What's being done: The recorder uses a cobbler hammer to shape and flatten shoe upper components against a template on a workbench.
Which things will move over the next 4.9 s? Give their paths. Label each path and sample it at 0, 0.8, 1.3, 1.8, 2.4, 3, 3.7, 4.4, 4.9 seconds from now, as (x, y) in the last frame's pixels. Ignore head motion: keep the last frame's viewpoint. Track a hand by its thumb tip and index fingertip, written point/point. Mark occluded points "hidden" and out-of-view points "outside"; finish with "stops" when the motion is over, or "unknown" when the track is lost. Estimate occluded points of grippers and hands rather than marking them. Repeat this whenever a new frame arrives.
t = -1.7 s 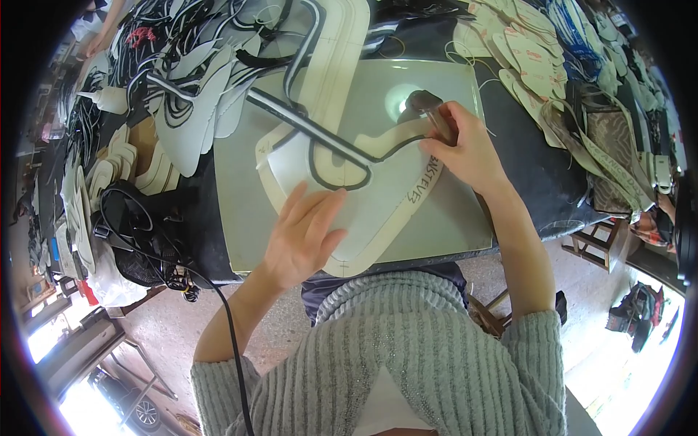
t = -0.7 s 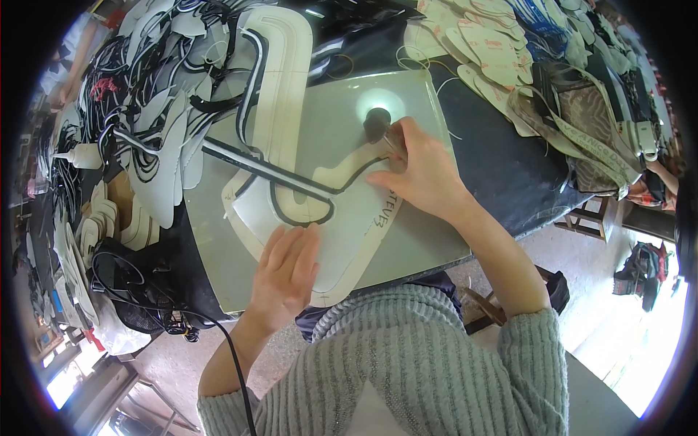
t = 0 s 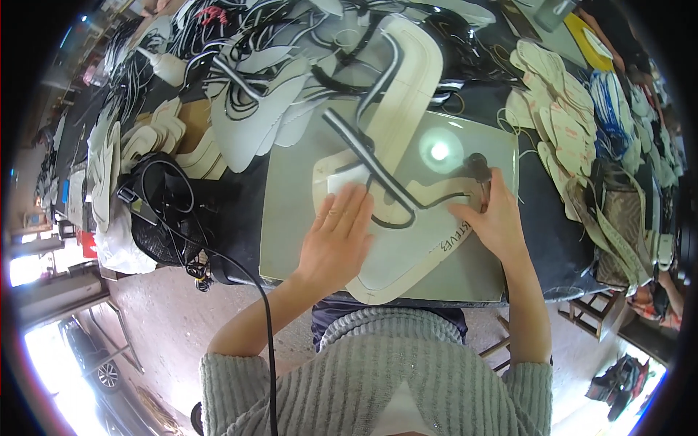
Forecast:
cobbler hammer: (479, 177) (478, 176) (474, 177) (473, 204) (480, 206) (480, 179) (469, 194) (473, 199) (478, 171)
grey shoe upper with striped straps: (395, 244) (395, 243) (423, 237) (390, 252) (401, 251) (393, 256) (395, 254) (433, 227) (446, 220)
left hand: (367, 237)/(369, 196) (372, 205)/(379, 177) (436, 221)/(446, 192) (433, 208)/(434, 180) (445, 200)/(454, 184) (432, 219)/(448, 212) (434, 219)/(452, 211) (434, 214)/(443, 197) (429, 225)/(445, 204)
right hand: (455, 207)/(483, 179) (455, 206)/(483, 176) (459, 197)/(479, 183) (474, 218)/(485, 222) (479, 219)/(488, 222) (484, 195)/(496, 202) (480, 208)/(486, 202) (476, 211)/(489, 212) (476, 185)/(488, 192)

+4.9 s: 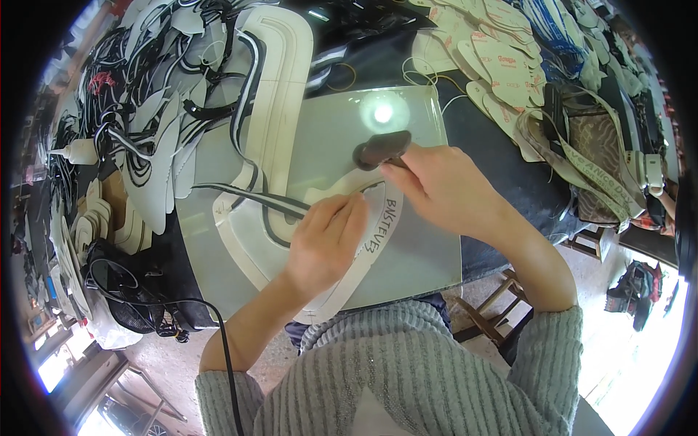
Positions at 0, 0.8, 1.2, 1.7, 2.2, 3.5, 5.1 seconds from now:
cobbler hammer: (386, 152) (396, 170) (385, 184) (371, 192) (379, 181) (360, 212) (346, 214)
grey shoe upper with striped straps: (368, 216) (366, 216) (361, 224) (360, 232) (356, 229) (327, 262) (317, 266)
left hand: (352, 226)/(359, 200) (348, 226)/(355, 203) (341, 214)/(345, 198) (345, 214)/(348, 207) (340, 221)/(344, 216) (323, 227)/(330, 205) (312, 209)/(312, 188)
right hand: (385, 170)/(408, 171) (391, 192)/(411, 188) (387, 200)/(411, 198) (382, 207)/(392, 197) (373, 205)/(395, 201) (364, 226)/(389, 220) (351, 231)/(376, 222)

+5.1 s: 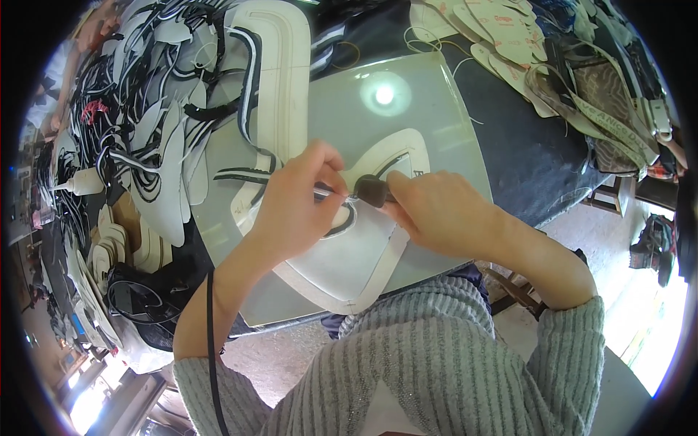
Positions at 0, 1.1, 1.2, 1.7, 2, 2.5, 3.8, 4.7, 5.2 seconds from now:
cobbler hammer: (373, 192) (376, 196) (377, 200) (386, 176) (372, 198) (375, 190) (453, 192) (406, 214) (398, 229)
cream curved cardboard template: (285, 125) (282, 125) (282, 125) (282, 125) (282, 125) (282, 125) (411, 150) (395, 149) (389, 152)
grey shoe upper with striped straps: (351, 251) (348, 250) (350, 250) (353, 247) (353, 247) (352, 250) (362, 251) (385, 261) (380, 262)
left hand: (337, 193)/(334, 170) (337, 193)/(332, 169) (338, 193)/(333, 167) (336, 193)/(332, 162) (336, 193)/(334, 161) (338, 197)/(333, 165) (365, 254)/(341, 221) (377, 270)/(371, 231) (374, 268)/(369, 244)
right hand: (382, 208)/(405, 197) (381, 213)/(406, 207) (381, 216)/(407, 210) (384, 198)/(408, 196) (379, 212)/(404, 207) (383, 208)/(407, 200) (446, 214)/(451, 209) (411, 230)/(427, 224) (401, 255)/(424, 231)

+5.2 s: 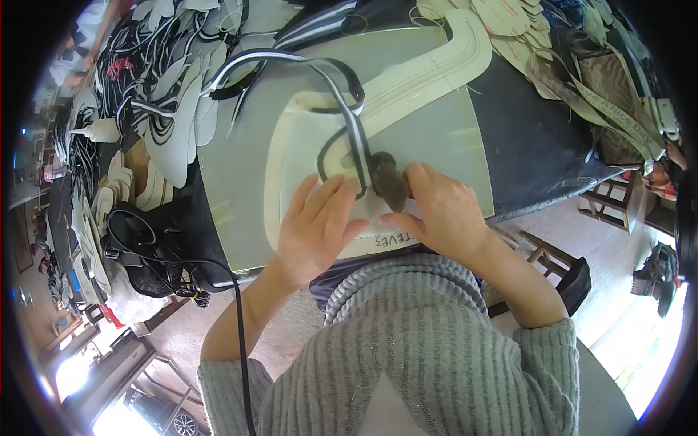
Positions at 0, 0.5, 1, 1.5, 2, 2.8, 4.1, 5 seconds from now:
cobbler hammer: (389, 182) (390, 183) (394, 185) (395, 185) (386, 191) (399, 198) (392, 214) (389, 209)
grey shoe upper with striped straps: (369, 213) (365, 218) (368, 216) (368, 215) (374, 218) (378, 219) (365, 229) (358, 226)
left hand: (363, 222)/(357, 190) (352, 213)/(352, 185) (347, 210)/(347, 189) (345, 211)/(344, 193) (354, 221)/(361, 210) (354, 228)/(365, 215) (352, 224)/(357, 212) (346, 214)/(347, 206)
right hand: (391, 210)/(415, 187) (388, 221)/(414, 186) (390, 219)/(415, 185) (390, 218)/(416, 185) (394, 202)/(406, 193) (409, 210)/(420, 197) (401, 221)/(413, 212) (399, 225)/(413, 214)

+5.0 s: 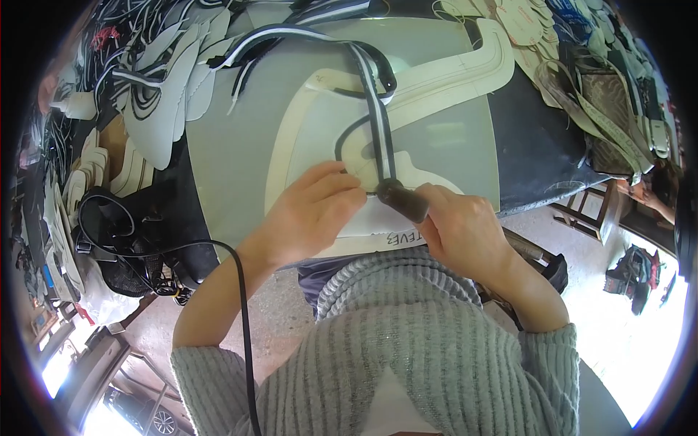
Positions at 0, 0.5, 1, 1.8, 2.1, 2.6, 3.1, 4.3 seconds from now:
cobbler hammer: (404, 201) (391, 199) (495, 183) (490, 166) (446, 185) (466, 184) (433, 196) (574, 74)
cream curved cardboard template: (412, 99) (412, 99) (393, 87) (411, 79) (413, 79) (412, 78) (412, 78) (368, 60)
grey shoe upper with striped straps: (371, 217) (367, 218) (387, 213) (428, 199) (421, 209) (419, 205) (407, 212) (459, 227)
left hand: (355, 203)/(362, 195) (350, 207)/(357, 197) (364, 218)/(350, 176) (388, 201)/(409, 189) (390, 204)/(403, 191) (387, 195)/(406, 185) (384, 189)/(396, 175) (353, 147)/(298, 80)
right hand: (413, 217)/(429, 206) (400, 213)/(422, 206) (465, 197)/(477, 190) (481, 183)/(486, 189) (450, 201)/(467, 204) (453, 203)/(472, 200) (441, 210)/(459, 208) (535, 89)/(550, 97)

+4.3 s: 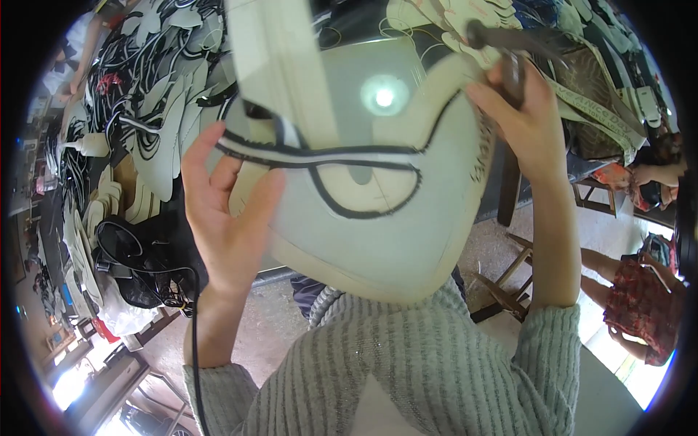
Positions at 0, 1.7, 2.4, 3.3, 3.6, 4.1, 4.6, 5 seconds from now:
cobbler hammer: (513, 57) (393, 171) (398, 182) (367, 202) (394, 194) (433, 154) (448, 164) (431, 171)
cream curved cardboard template: (303, 98) (276, 131) (276, 129) (276, 129) (277, 127) (319, 142) stops
grey shoe upper with striped straps: (395, 238) (376, 204) (366, 207) (382, 175) (372, 210) (413, 188) (414, 193) (408, 196)
left hand: (289, 178)/(244, 129) (340, 216)/(346, 195) (328, 212)/(334, 201) (313, 212)/(321, 199) (322, 210)/(331, 186) (364, 195)/(390, 163) (355, 203)/(376, 189) (356, 201)/(373, 186)
right hand: (471, 85)/(493, 89) (392, 193)/(418, 189) (386, 205)/(401, 198) (371, 222)/(397, 218) (392, 210)/(410, 212) (427, 171)/(437, 172) (431, 185)/(448, 193) (421, 191)/(444, 199)

